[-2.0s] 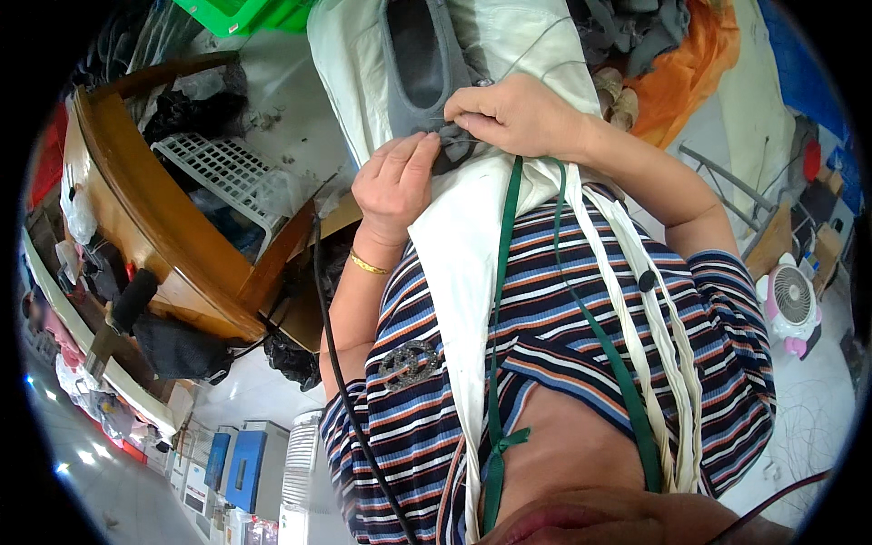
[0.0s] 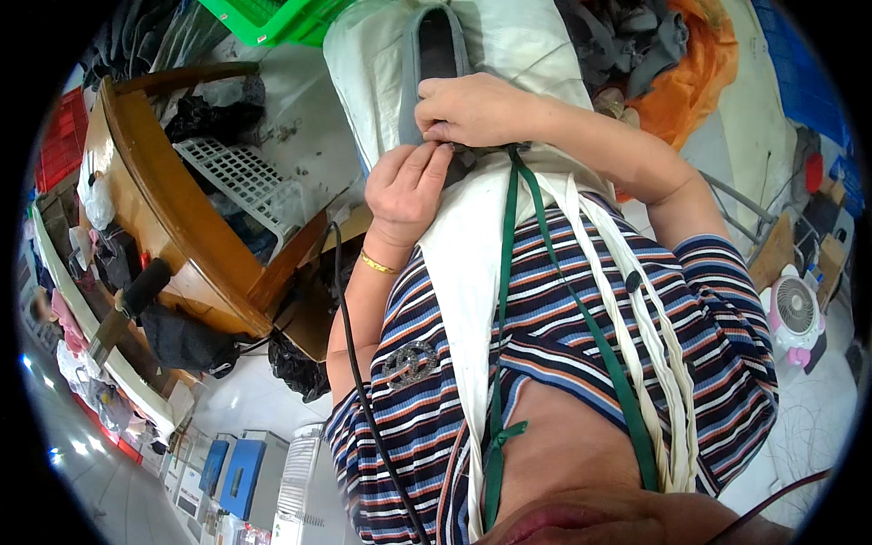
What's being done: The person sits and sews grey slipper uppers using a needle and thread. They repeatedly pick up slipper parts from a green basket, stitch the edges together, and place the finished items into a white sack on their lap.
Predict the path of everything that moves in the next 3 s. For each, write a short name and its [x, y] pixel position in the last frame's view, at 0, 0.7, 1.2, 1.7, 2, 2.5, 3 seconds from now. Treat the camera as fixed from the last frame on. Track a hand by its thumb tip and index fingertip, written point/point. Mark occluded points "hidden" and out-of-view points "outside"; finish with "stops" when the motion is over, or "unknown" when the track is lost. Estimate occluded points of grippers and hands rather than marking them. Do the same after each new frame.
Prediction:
grey slipper with bow: [435, 76] [432, 86] [438, 92] [436, 96] stops
sewing needle with thread: [426, 134] [415, 103] [527, 53] [656, 27] [442, 136] [445, 144] [444, 146]
left hand: [437, 163]/[446, 148] [439, 155]/[439, 145] [445, 150]/[440, 144] [441, 157]/[434, 142] [432, 158]/[425, 145] stops
right hand: [431, 134]/[433, 127] [411, 100]/[418, 106] unknown

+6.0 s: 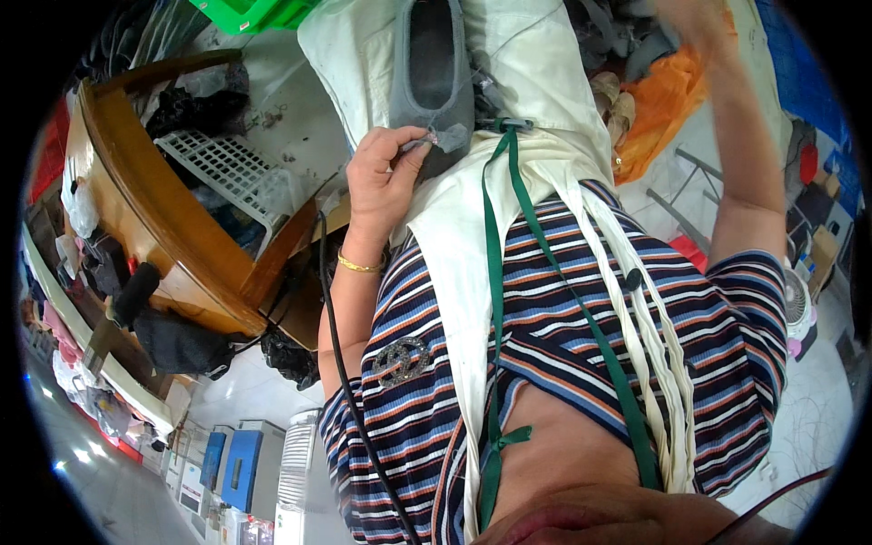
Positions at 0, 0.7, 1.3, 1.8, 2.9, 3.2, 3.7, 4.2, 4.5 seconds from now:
grey slipper with bow: [432, 84] [430, 79] [432, 75] [434, 70] [427, 56] [431, 53] [435, 50] [431, 76] [424, 64]
sewing needle with thread: hidden [422, 132] [418, 121] [445, 120] [423, 103] [409, 69] [411, 50] [434, 51] [429, 82]
left hand: [421, 149]/[420, 136] [425, 151]/[422, 139] [427, 147]/[424, 136] [443, 137]/[437, 126] [449, 127]/[438, 117] [454, 131]/[443, 124] [450, 123]/[438, 119] [444, 151]/[405, 151] [433, 141]/[411, 148]

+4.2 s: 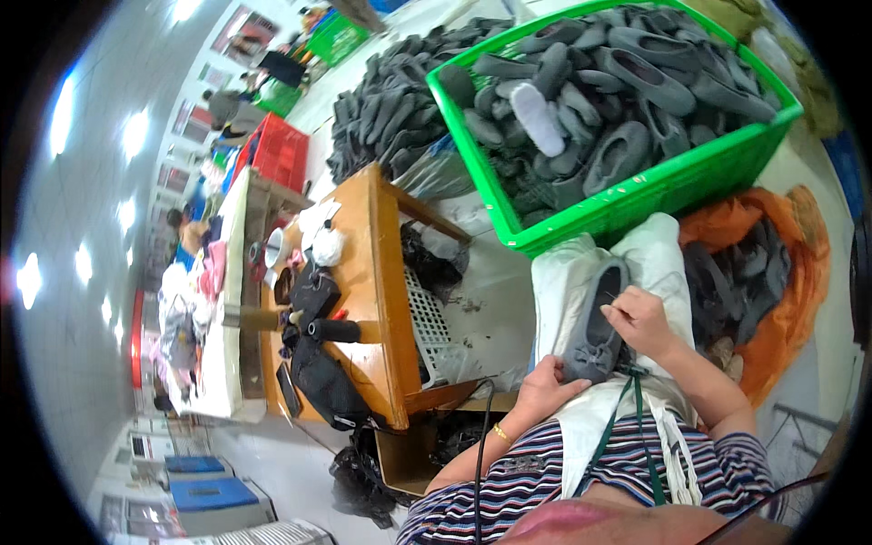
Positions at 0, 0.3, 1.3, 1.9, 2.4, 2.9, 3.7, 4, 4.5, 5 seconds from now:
grey slipper with bow: [597, 324] [595, 314] [571, 320] [562, 323] [558, 327] [558, 323] [562, 324] [562, 319] [566, 319] [576, 323]
sewing needle with thread: [604, 308] [595, 326] [630, 276] [559, 302] [554, 307] [578, 267] [588, 310] [586, 307] [656, 316] [578, 301]
left hand: [586, 377]/[562, 369] [582, 369]/[566, 370] [546, 278]/[537, 284] [552, 316]/[546, 306] [549, 317]/[543, 312] [539, 289]/[541, 301] [542, 290]/[542, 295] [550, 288]/[541, 282] [556, 279]/[540, 285] [557, 290]/[554, 290]
right hand: [608, 311]/[620, 315] [602, 325]/[616, 328] [635, 281]/[636, 272] [565, 313]/[561, 300] [554, 312]/[566, 305] [578, 269]/[588, 274] [618, 276]/[618, 302] [610, 288]/[599, 304] [659, 324]/[662, 316] [588, 302]/[585, 303]

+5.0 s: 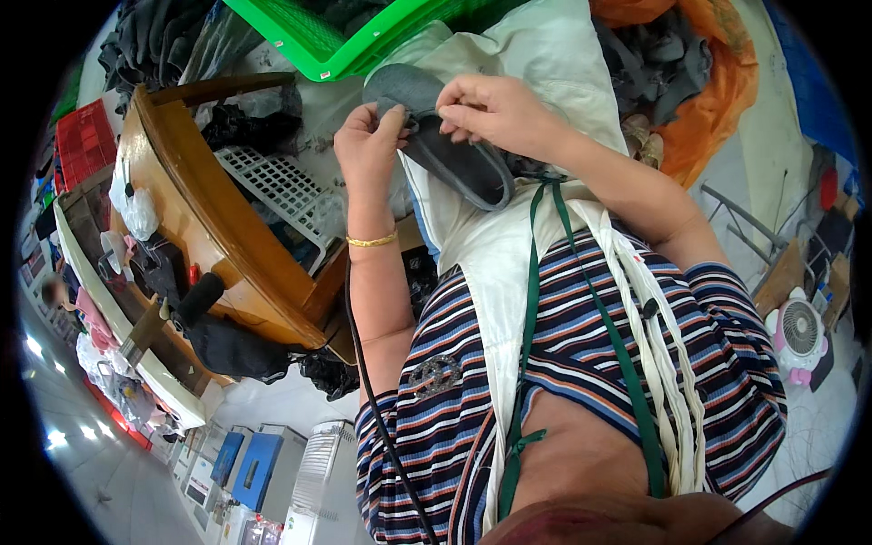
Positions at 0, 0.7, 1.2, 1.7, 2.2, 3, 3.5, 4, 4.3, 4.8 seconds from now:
grey slipper with bow: [441, 138] [444, 138] [442, 143] [442, 142] [444, 148] [450, 154] [446, 154] [450, 149] [444, 149] [452, 151]
sewing needle with thread: [432, 113] [432, 116] [423, 115] [418, 110] [417, 114] [398, 107] [585, 3] [767, 30] [466, 60] [454, 96]
left hand: [399, 107]/[396, 108] [405, 105]/[402, 111] [401, 110]/[404, 122] [399, 110]/[402, 121] [398, 114]/[403, 125] [410, 121]/[413, 133] [408, 119]/[407, 130] [402, 103]/[403, 122] [401, 131]/[399, 155] [431, 135]/[432, 110]
right hand: [447, 111]/[444, 111] [442, 113]/[440, 108] [437, 122]/[439, 113] [437, 110]/[437, 105] [431, 116]/[432, 108] [408, 114]/[414, 114] outside unknown

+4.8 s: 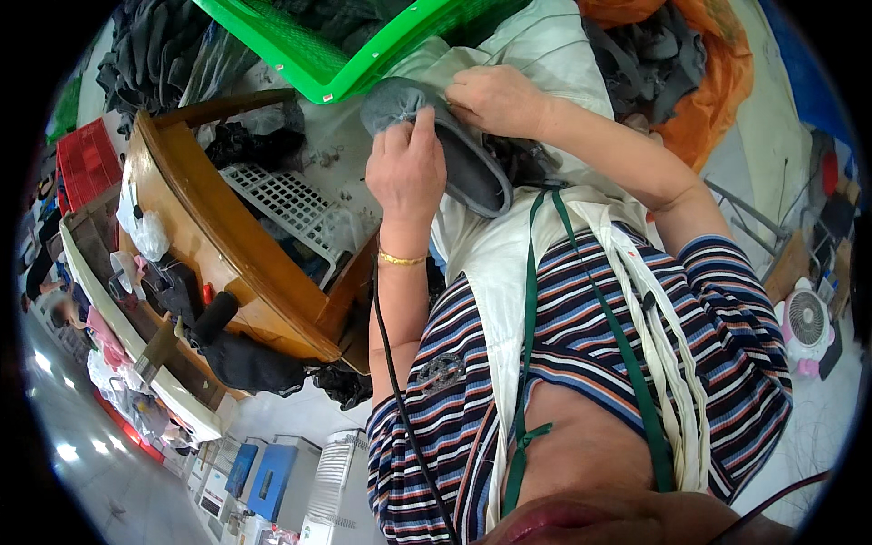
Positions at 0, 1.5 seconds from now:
grey slipper with bow: [447, 146] [488, 177]
sewing needle with thread: [444, 94] [496, 99]
left hand: [426, 132]/[425, 109] [481, 123]/[479, 103]
right hand: [456, 109]/[464, 101] [505, 102]/[506, 97]

